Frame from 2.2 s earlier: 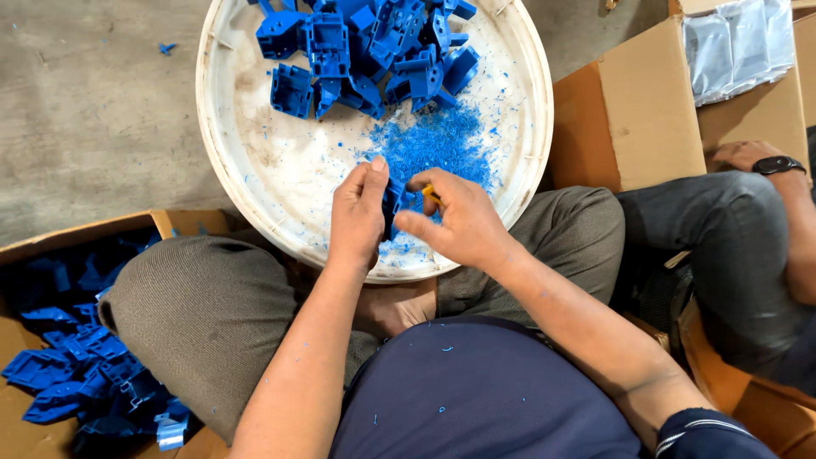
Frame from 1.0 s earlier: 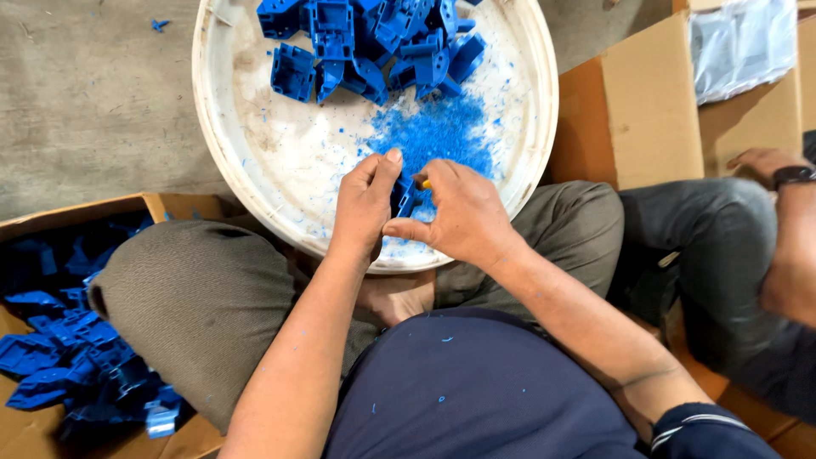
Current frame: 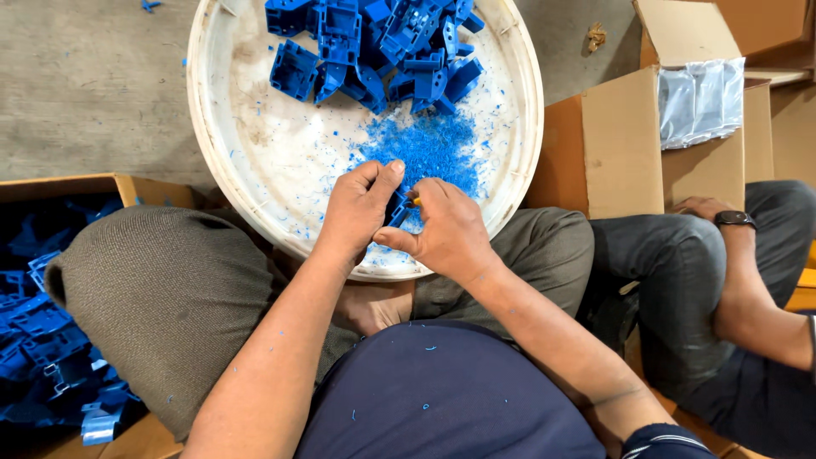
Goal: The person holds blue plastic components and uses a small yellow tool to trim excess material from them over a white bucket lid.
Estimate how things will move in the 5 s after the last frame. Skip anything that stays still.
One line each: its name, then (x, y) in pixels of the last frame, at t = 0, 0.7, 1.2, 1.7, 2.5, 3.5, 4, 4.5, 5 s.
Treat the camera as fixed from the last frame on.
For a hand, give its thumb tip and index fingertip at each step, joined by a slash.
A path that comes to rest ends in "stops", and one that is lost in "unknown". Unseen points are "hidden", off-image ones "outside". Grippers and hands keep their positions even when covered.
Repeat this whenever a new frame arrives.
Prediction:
blue plastic component: (396, 207) (382, 193) (387, 180) (387, 179) (375, 199) (377, 200) (376, 198) (379, 197) (382, 206)
small yellow trimming tool: (416, 201) (416, 216) (410, 198) (402, 202) hidden (429, 213) (392, 206) (423, 198) (409, 200)
left hand: (398, 163)/(387, 197) (371, 153)/(377, 174) (381, 184)/(371, 184) (384, 185)/(374, 185) (365, 154)/(353, 189) (372, 155)/(357, 191) (369, 154)/(356, 189) (384, 156)/(375, 173) (388, 158)/(376, 186)
right hand: (374, 241)/(418, 209) (381, 224)/(409, 224) (376, 214)/(409, 205) (380, 207)/(413, 217) (391, 218)/(390, 212) (388, 221)/(391, 211) (390, 204)/(390, 201) (396, 209)/(405, 187) (370, 246)/(402, 197)

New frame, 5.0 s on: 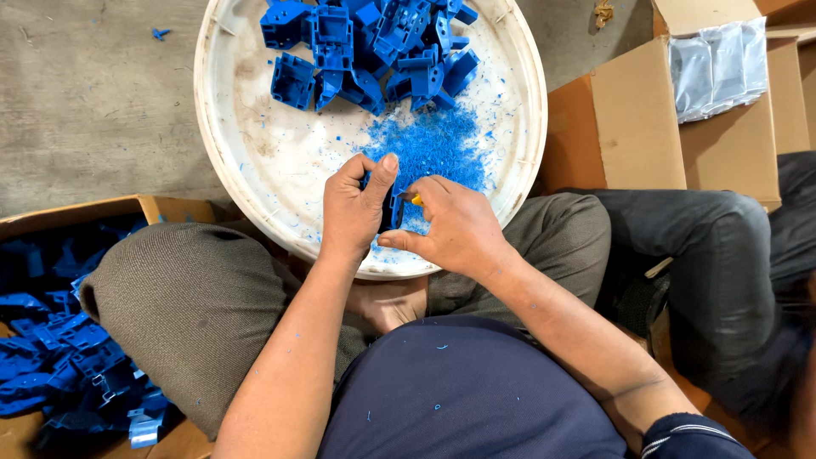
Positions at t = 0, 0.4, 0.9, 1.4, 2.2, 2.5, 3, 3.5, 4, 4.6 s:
blue plastic component: (390, 208) (389, 209) (387, 200) (386, 204) (386, 201) (385, 197) (379, 185) (378, 190) (391, 208) (383, 201)
small yellow trimming tool: (416, 200) (410, 205) (434, 218) (415, 216) (421, 220) (418, 223) (409, 208) (407, 195) (404, 182) (418, 211)
left hand: (392, 161)/(384, 189) (395, 160)/(386, 188) (383, 156)/(376, 186) (384, 154)/(377, 186) (379, 152)/(372, 186) (364, 148)/(365, 182) (349, 146)/(365, 168) (352, 147)/(362, 172) (387, 160)/(380, 185) (368, 154)/(368, 180)
right hand: (381, 246)/(409, 197) (380, 252)/(411, 205) (375, 242)/(407, 222) (371, 243)/(409, 220) (372, 242)/(411, 224) (373, 236)/(413, 228) (379, 214)/(409, 220) (406, 191)/(409, 201) (406, 181)/(415, 183) (399, 221)/(409, 211)

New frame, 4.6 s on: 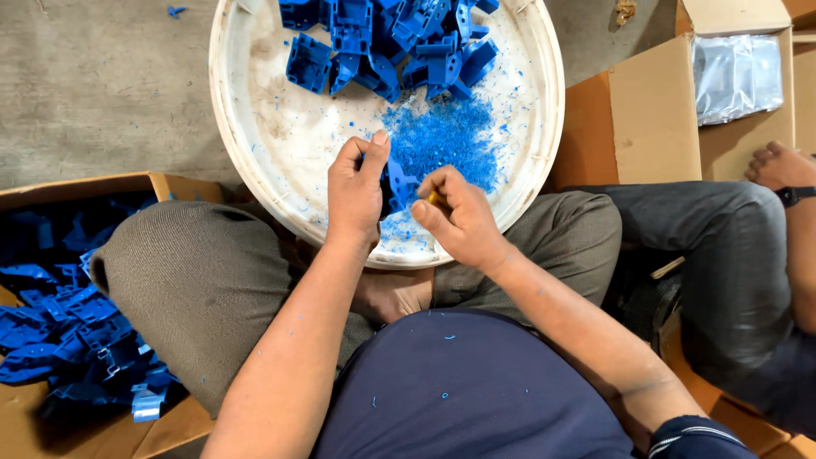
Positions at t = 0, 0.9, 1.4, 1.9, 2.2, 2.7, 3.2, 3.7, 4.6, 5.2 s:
small yellow trimming tool: (432, 198) (427, 196) (426, 197) (419, 212) (428, 203) (423, 195) (431, 205) (426, 192) (427, 190) (423, 207)
left hand: (383, 138)/(382, 164) (387, 136)/(384, 166) (390, 137)/(384, 170) (402, 141)/(391, 168) (390, 137)/(390, 162) (363, 133)/(379, 153) (368, 133)/(380, 147) (394, 143)/(387, 141) (402, 160)/(394, 159) (399, 157)/(391, 157)
right hand: (412, 207)/(423, 198) (388, 221)/(419, 200) (386, 223)/(419, 200) (385, 227)/(422, 222) (394, 220)/(427, 208) (392, 222)/(425, 198) (392, 221)/(428, 214) (400, 201)/(417, 201) (391, 240)/(422, 192) (389, 231)/(430, 216)

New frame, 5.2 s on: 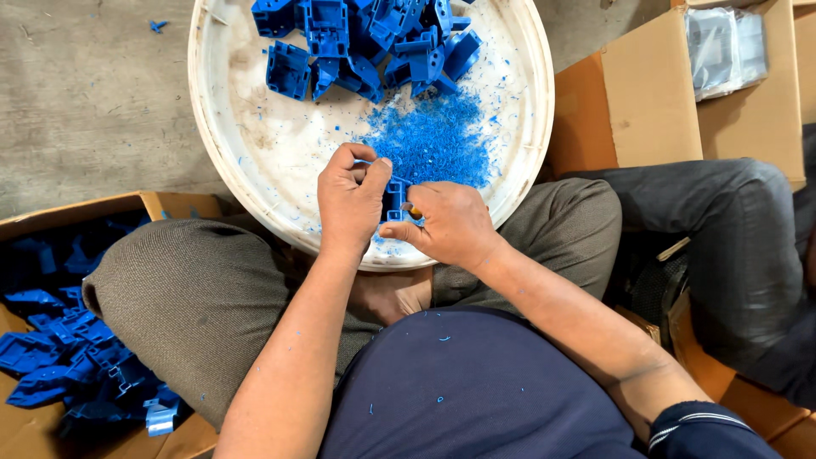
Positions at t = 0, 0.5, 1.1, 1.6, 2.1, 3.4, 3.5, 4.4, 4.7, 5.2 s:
blue plastic component: (391, 199) (389, 190) (394, 196) (395, 197) (398, 197) (399, 188) (399, 184) (396, 183) (398, 181) (390, 189)
small yellow trimming tool: (413, 210) (424, 198) (426, 184) (424, 186) (421, 195) (417, 203) (415, 204) (419, 192) (412, 195) (432, 186)
left hand: (386, 161)/(379, 162) (376, 152)/(376, 154) (378, 150)/(386, 177) (378, 151)/(391, 171) (387, 153)/(390, 185) (383, 154)/(378, 186) (380, 154)/(377, 185) (391, 177)/(378, 172) (394, 173)/(381, 170) (380, 151)/(383, 175)
right hand: (380, 236)/(422, 218) (398, 205)/(421, 208) (390, 214)/(422, 190) (387, 214)/(422, 192) (392, 214)/(426, 205) (396, 210)/(425, 203) (394, 211)/(423, 210) (387, 209)/(419, 201) (390, 202)/(422, 208) (394, 220)/(423, 193)

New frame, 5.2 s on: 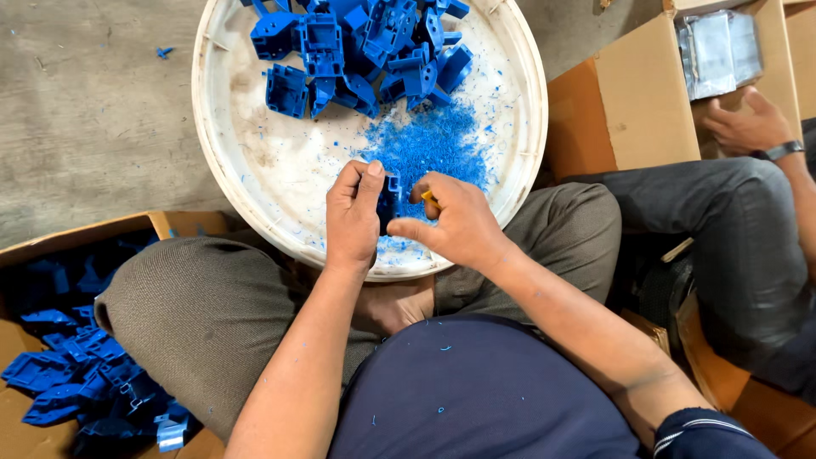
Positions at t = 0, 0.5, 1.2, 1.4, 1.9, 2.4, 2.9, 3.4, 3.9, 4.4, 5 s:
small yellow trimming tool: (428, 196) (419, 199) (420, 196) (417, 200) (414, 207) (414, 206) (413, 205) (409, 213) (416, 224) (417, 205) (411, 207)
left hand: (376, 165)/(381, 188) (386, 172)/(385, 193) (386, 169)/(385, 191) (389, 171)/(390, 190) (389, 169)/(387, 190) (385, 169)/(384, 189) (383, 166)/(384, 188) (380, 167)/(380, 189) (360, 161)/(367, 179) (349, 173)/(354, 169) (353, 174)/(359, 170)
right hand: (392, 231)/(420, 204) (387, 252)/(419, 204) (385, 258)/(418, 198) (386, 254)/(417, 201) (382, 250)/(422, 214) (381, 247)/(419, 210) (380, 249)/(415, 205) (377, 251)/(413, 214) (383, 238)/(425, 234) (384, 223)/(414, 216) (389, 214)/(416, 222)

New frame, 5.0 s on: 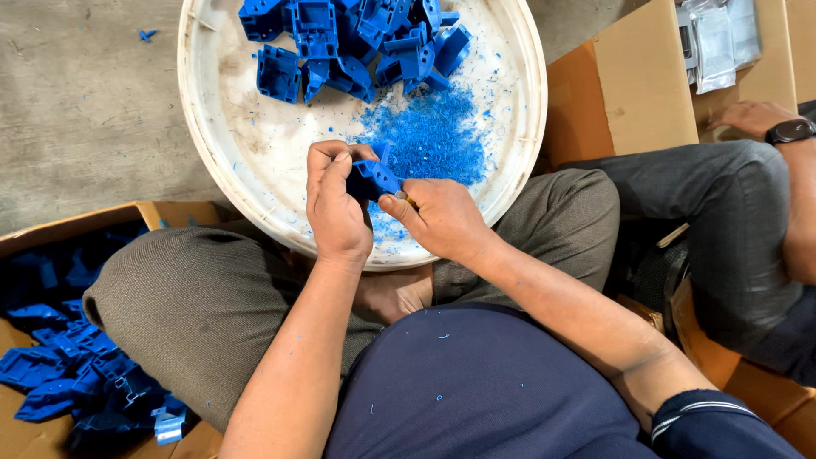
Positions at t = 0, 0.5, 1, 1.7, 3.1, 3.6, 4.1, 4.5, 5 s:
blue plastic component: (372, 179) (385, 195) (382, 194) (379, 185) (379, 188) (381, 188) (375, 190) (382, 192) (383, 191)
small yellow trimming tool: (403, 195) (404, 165) (401, 188) (407, 192) (404, 195) (402, 201) (408, 193) (434, 186) (431, 189)
left hand: (344, 160)/(349, 156) (366, 150)/(370, 172) (368, 147)/(364, 171) (356, 144)/(358, 169) (355, 144)/(359, 171) (363, 146)/(363, 172) (352, 146)/(356, 172) (369, 148)/(362, 178) (370, 149)/(363, 179)
right hand: (380, 202)/(408, 211) (412, 160)/(419, 162) (405, 187)/(412, 189) (375, 225)/(402, 195) (376, 221)/(406, 200) (378, 223)/(412, 207) (376, 232)/(402, 196) (375, 233)/(408, 206) (373, 230)/(409, 204)

